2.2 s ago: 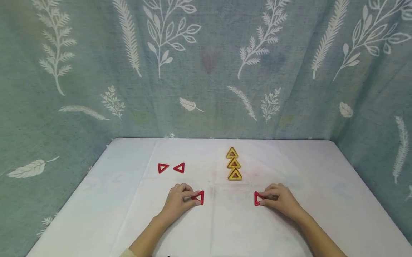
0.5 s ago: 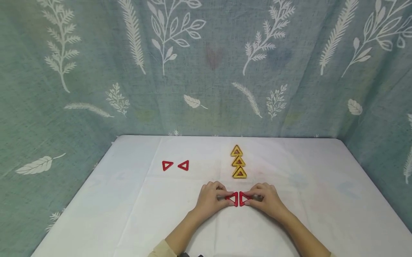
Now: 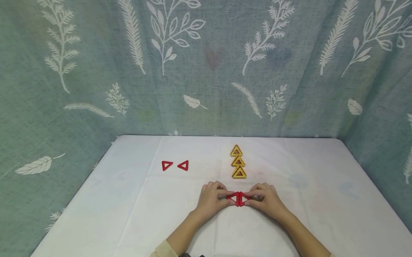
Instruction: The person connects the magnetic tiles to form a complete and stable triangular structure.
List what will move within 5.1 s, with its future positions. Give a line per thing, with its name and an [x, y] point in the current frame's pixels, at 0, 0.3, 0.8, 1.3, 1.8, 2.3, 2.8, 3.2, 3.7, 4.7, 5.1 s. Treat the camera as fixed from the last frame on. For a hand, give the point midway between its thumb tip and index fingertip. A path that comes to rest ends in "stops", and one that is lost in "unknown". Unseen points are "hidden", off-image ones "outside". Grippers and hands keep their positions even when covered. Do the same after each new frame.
red and yellow triangular magnetic tile: [184, 166] [184, 166] [184, 166] [184, 166] [184, 166] [186, 167] [189, 174] [192, 181] [196, 194] [215, 204] [217, 202]
left hand: [227, 197] [226, 198] [213, 194] [190, 184] [177, 169] [179, 166] [182, 174] [185, 181] [189, 194] [207, 202] [208, 201]

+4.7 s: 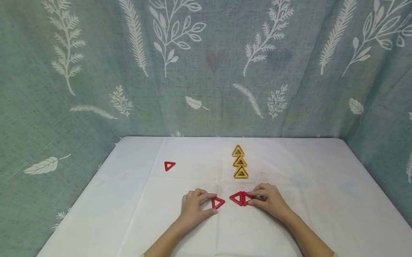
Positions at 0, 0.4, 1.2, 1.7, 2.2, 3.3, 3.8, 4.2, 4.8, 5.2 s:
red and yellow triangular magnetic tile: [217, 203] [219, 201] [231, 205] [233, 206] [233, 207] stops
red and yellow triangular magnetic tile: [169, 166] [169, 166] [169, 166] [169, 166] [169, 166] [169, 166] [169, 166] [169, 166] [172, 167] [176, 172]
left hand: [209, 201] [210, 201] [222, 204] [224, 204] [221, 202] [184, 181] [165, 173] [159, 166] [163, 167] [167, 171]

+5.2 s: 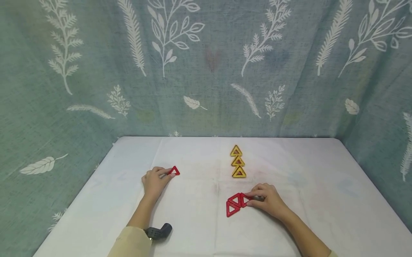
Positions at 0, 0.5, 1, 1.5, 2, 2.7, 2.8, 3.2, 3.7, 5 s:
red and yellow triangular magnetic tile: [174, 172] [181, 175] [188, 181] [199, 186] [212, 192] [226, 197] stops
left hand: [165, 171] [171, 174] [179, 179] [191, 185] [203, 191] [218, 195] [219, 195] stops

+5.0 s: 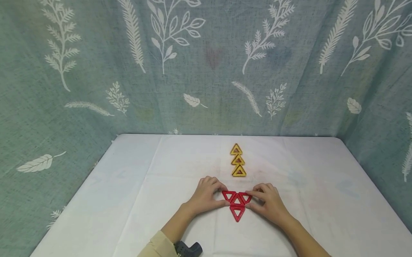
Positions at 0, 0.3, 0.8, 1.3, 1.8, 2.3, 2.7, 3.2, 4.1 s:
red and yellow triangular magnetic tile: [238, 213] [238, 212] [238, 209] [239, 209] [239, 208] [237, 206] [238, 205] [237, 205] [244, 207]
red and yellow triangular magnetic tile: [229, 196] [229, 196] [230, 193] [230, 192] [232, 191] [233, 190] [236, 191] [235, 191] [234, 197]
left hand: [220, 196] [220, 196] [218, 193] [219, 192] [221, 190] [223, 189] [225, 192] [225, 187] [225, 194]

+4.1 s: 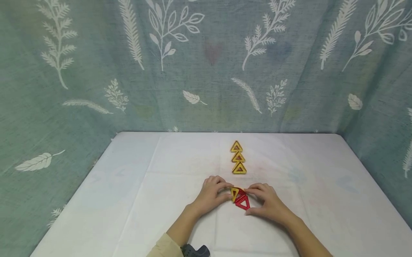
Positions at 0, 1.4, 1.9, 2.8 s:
red and yellow triangular magnetic tile: [240, 196] [240, 200] [240, 198] [240, 184]
red and yellow triangular magnetic tile: [241, 192] [242, 195] [242, 194] [242, 180]
red and yellow triangular magnetic tile: [244, 203] [244, 199] [240, 197] [240, 183]
red and yellow triangular magnetic tile: [234, 194] [238, 198] [237, 194] [237, 180]
right hand: [236, 201] [237, 196] [235, 198] [236, 183]

